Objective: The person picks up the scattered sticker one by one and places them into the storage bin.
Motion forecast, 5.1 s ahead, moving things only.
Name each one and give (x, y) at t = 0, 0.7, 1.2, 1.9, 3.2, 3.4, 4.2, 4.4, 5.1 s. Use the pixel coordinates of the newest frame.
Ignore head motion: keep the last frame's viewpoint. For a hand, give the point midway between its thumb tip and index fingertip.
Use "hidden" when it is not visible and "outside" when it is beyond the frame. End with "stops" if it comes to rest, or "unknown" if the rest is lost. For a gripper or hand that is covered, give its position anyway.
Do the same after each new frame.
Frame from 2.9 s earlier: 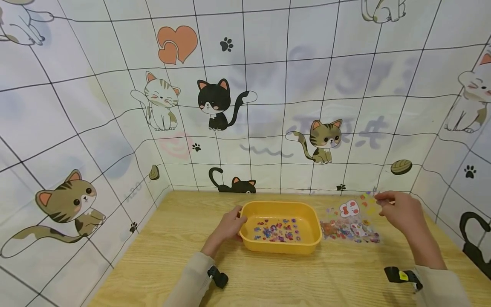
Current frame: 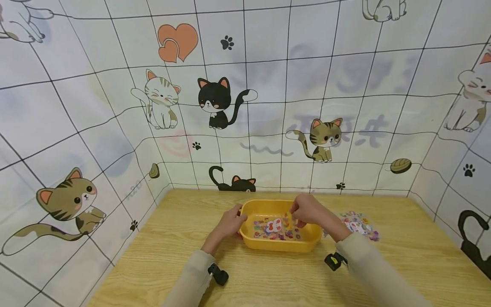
right hand: (295, 217) (302, 218) (300, 225) (300, 225) (335, 204) (341, 210) (350, 222) (350, 225) (354, 233)

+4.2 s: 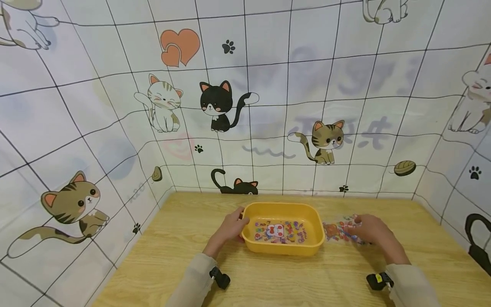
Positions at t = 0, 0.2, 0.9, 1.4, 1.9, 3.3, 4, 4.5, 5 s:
clear sticker sheet with brown bear and white character: (350, 231) (350, 231) (348, 231) (348, 231) (350, 232) (351, 234) (351, 230) (351, 225) (351, 221)
right hand: (353, 225) (353, 228) (357, 236) (356, 231) (358, 229) (364, 232) (378, 219) unknown

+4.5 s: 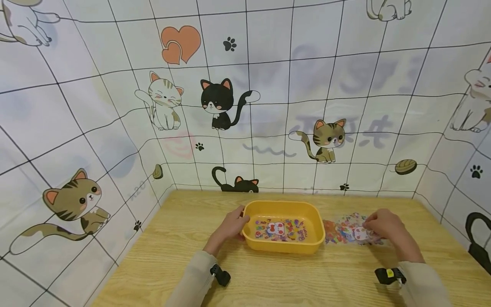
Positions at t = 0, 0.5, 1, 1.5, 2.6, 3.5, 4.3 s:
clear sticker sheet with brown bear and white character: (351, 224) (351, 219) (354, 212) (357, 202) (349, 194) (326, 199) (291, 209)

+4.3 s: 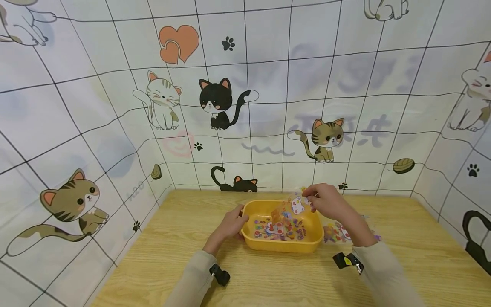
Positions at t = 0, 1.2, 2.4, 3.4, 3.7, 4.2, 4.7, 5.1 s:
clear sticker sheet with brown bear and white character: (290, 209) (280, 214) (279, 215) (278, 223) (279, 227) stops
right hand: (309, 197) (297, 200) (298, 200) (294, 208) (294, 213) (298, 217) (303, 219) (304, 218)

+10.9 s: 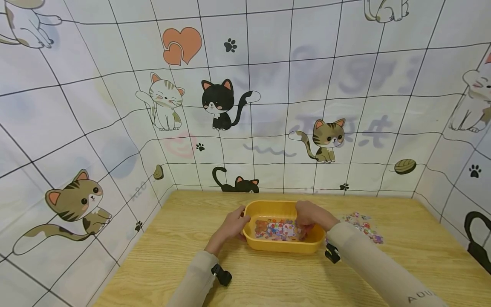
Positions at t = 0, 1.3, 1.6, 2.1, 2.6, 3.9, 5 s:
right hand: (304, 223) (301, 225) (303, 227) (307, 207) (351, 210) (376, 230) (377, 233)

